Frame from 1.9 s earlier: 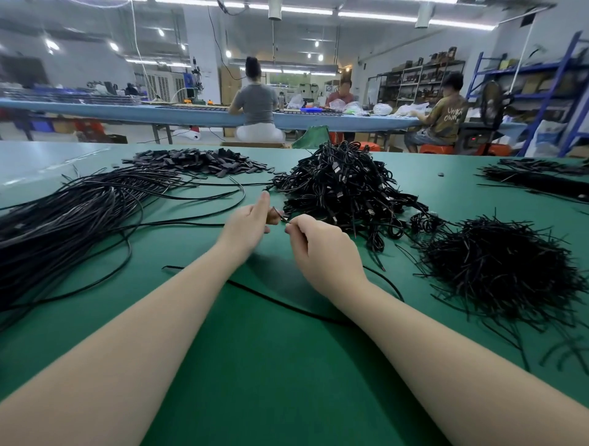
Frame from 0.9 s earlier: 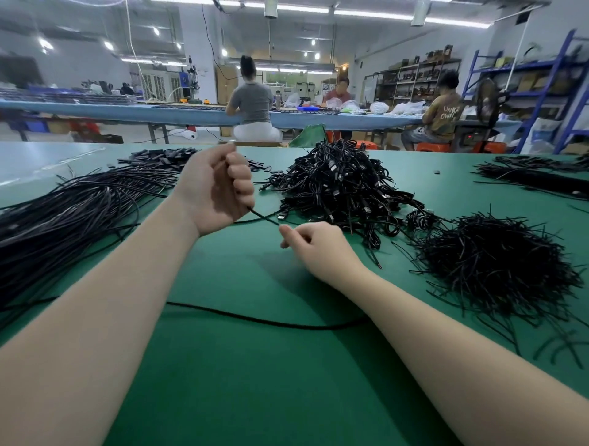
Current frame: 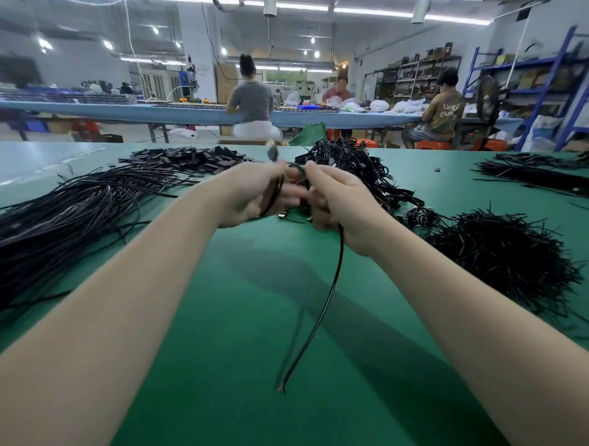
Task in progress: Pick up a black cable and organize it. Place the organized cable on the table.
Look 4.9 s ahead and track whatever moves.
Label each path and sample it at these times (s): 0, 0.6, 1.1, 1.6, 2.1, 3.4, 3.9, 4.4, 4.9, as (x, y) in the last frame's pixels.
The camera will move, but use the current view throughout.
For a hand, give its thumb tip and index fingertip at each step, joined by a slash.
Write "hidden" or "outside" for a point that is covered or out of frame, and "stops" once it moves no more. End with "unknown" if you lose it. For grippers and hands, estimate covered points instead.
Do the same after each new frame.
black USB cable: (293, 179) (276, 196) (276, 217) (293, 224) (295, 223) (312, 214) (279, 201) (276, 200) (291, 207)
black twist tie: hidden hidden hidden hidden hidden hidden hidden (297, 192) (301, 207)
left hand: (286, 161)/(306, 182) (290, 166)/(310, 190) (285, 174)/(283, 183) (292, 187)/(302, 210) (289, 192)/(302, 207) (299, 219)/(290, 225) (277, 205)/(269, 226) (277, 204)/(270, 220) (293, 214)/(280, 225)
right hand: (305, 165)/(294, 185) (302, 170)/(292, 191) (292, 206)/(284, 217) (298, 218)/(292, 228) (276, 228)/(295, 243) (345, 221)/(358, 204) (392, 234)/(408, 243) (298, 190)/(299, 192) (302, 199)/(303, 200)

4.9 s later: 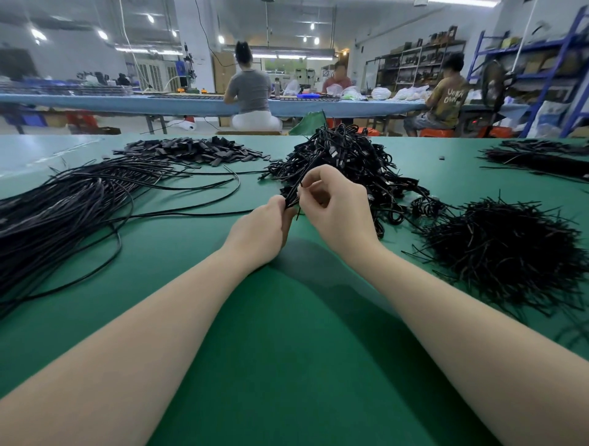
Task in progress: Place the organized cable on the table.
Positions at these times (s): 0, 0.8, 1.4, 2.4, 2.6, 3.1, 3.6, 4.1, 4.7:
black USB cable: (290, 198) (335, 220) (295, 195) (295, 201) (295, 208) (296, 213) (302, 200) (300, 207) (302, 211)
black twist tie: (300, 198) (329, 207) (301, 199) (303, 196) (304, 195) (305, 197) (313, 190) (305, 200) (309, 200)
left hand: (292, 204)/(278, 217) (323, 221)/(308, 224) (292, 193)/(293, 209) (276, 176)/(303, 198) (295, 189)/(309, 190) (302, 189)/(304, 199) (294, 209)/(311, 189) (302, 194)/(297, 196) (289, 221)/(311, 197)
right hand: (301, 189)/(302, 190) (328, 200)/(332, 202) (299, 204)/(300, 201) (308, 199)/(310, 202) (306, 196)/(310, 201) (311, 196)/(310, 201) (320, 193)/(320, 196) (313, 203)/(307, 203) (315, 202)/(311, 202)

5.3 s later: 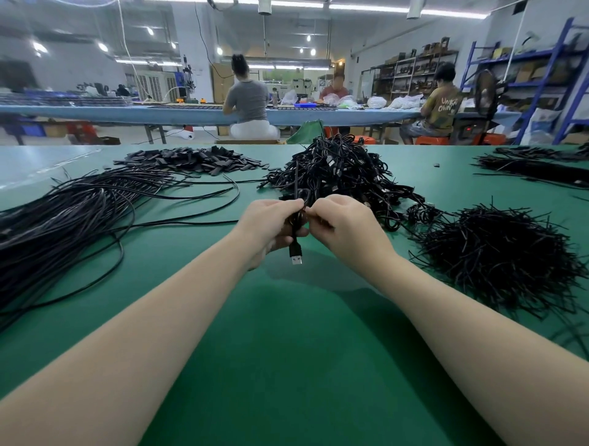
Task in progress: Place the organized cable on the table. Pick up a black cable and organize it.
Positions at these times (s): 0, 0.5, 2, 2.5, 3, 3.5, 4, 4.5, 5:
black USB cable: (297, 221) (290, 150) hidden hidden hidden hidden hidden hidden hidden
black USB cable: hidden hidden hidden hidden (301, 117) (307, 264) (311, 270) (304, 270) (297, 280)
left hand: (305, 201)/(306, 211) (266, 212)/(278, 212) unknown
right hand: (315, 215)/(319, 220) (304, 166)/(308, 168) (301, 238)/(297, 237) (301, 240)/(297, 237) (301, 223)/(321, 179) (360, 213)/(337, 192) (314, 212)/(317, 224) (311, 201)/(313, 221) (292, 226)/(305, 250)

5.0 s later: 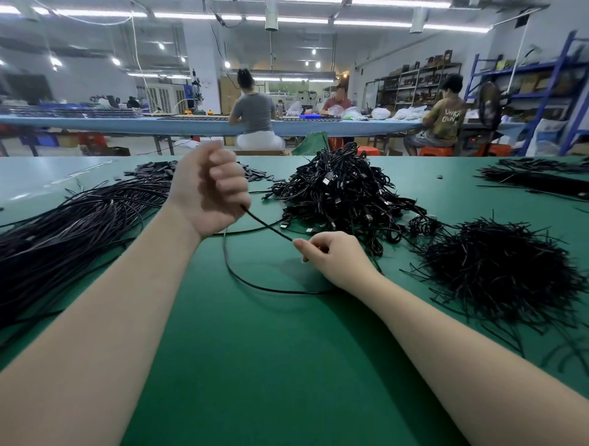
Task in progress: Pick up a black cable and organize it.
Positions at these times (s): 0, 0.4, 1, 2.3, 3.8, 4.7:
black USB cable: (299, 292) (295, 280) (280, 205) (294, 222) (301, 227) (304, 231)
left hand: (235, 146)/(223, 160) (266, 177)/(281, 195) (280, 178)/(296, 202) (298, 190)/(303, 201) (300, 201)/(317, 210) (299, 210)/(319, 219)
right hand: (294, 238)/(308, 263) (295, 213)/(285, 233) (297, 209)/(287, 225) (298, 216)/(300, 231) (287, 230)/(301, 242) (296, 236)/(302, 221)

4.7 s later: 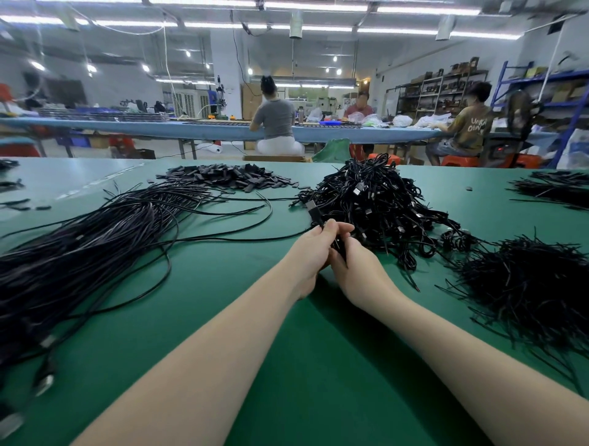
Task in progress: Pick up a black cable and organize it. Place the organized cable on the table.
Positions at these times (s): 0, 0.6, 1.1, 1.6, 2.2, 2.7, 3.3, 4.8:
black USB cable: (337, 241) (349, 234) (349, 238) (311, 219) (314, 225) (311, 224) (344, 232) (337, 239)
black twist tie: hidden hidden hidden hidden hidden (424, 230) (355, 223) (340, 238)
left hand: (333, 220)/(354, 230) (327, 223)/(325, 219) (332, 254)/(326, 253) (311, 225)/(305, 249) (316, 232)/(313, 254) (314, 230)/(309, 249) (353, 239)/(336, 256) (333, 224)/(332, 225)
right hand: (329, 246)/(334, 231) (352, 243)/(362, 262) (346, 236)/(353, 219) (469, 245)/(466, 255) (489, 240)/(480, 248) (422, 219)/(429, 223) (358, 211)/(359, 211) (343, 231)/(338, 241)

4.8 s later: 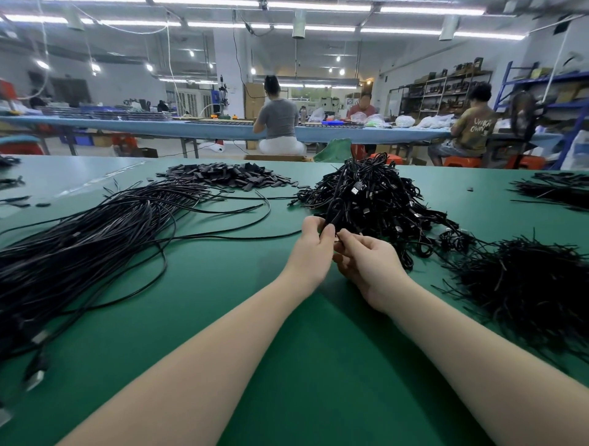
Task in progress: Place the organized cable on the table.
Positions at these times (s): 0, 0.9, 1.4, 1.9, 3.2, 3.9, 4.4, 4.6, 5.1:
black twist tie: (336, 236) (338, 239) (334, 238) (341, 236) (340, 233) (340, 239) (339, 233) (347, 229) (339, 230)
left hand: (329, 223)/(328, 223) (335, 230)/(337, 235) (333, 234)/(324, 245) (337, 238)/(338, 232) (338, 230)/(342, 228) (338, 231)/(342, 230) (328, 232)/(340, 225) (340, 244)/(344, 225) (332, 223)/(337, 222)
right hand: (339, 230)/(334, 239) (337, 241)/(338, 247) (342, 242)/(345, 244) (346, 232)/(346, 235) (337, 235)/(339, 241) (338, 241)/(339, 243) (347, 234)/(348, 236) (354, 233)/(349, 229) (351, 231)/(353, 237)

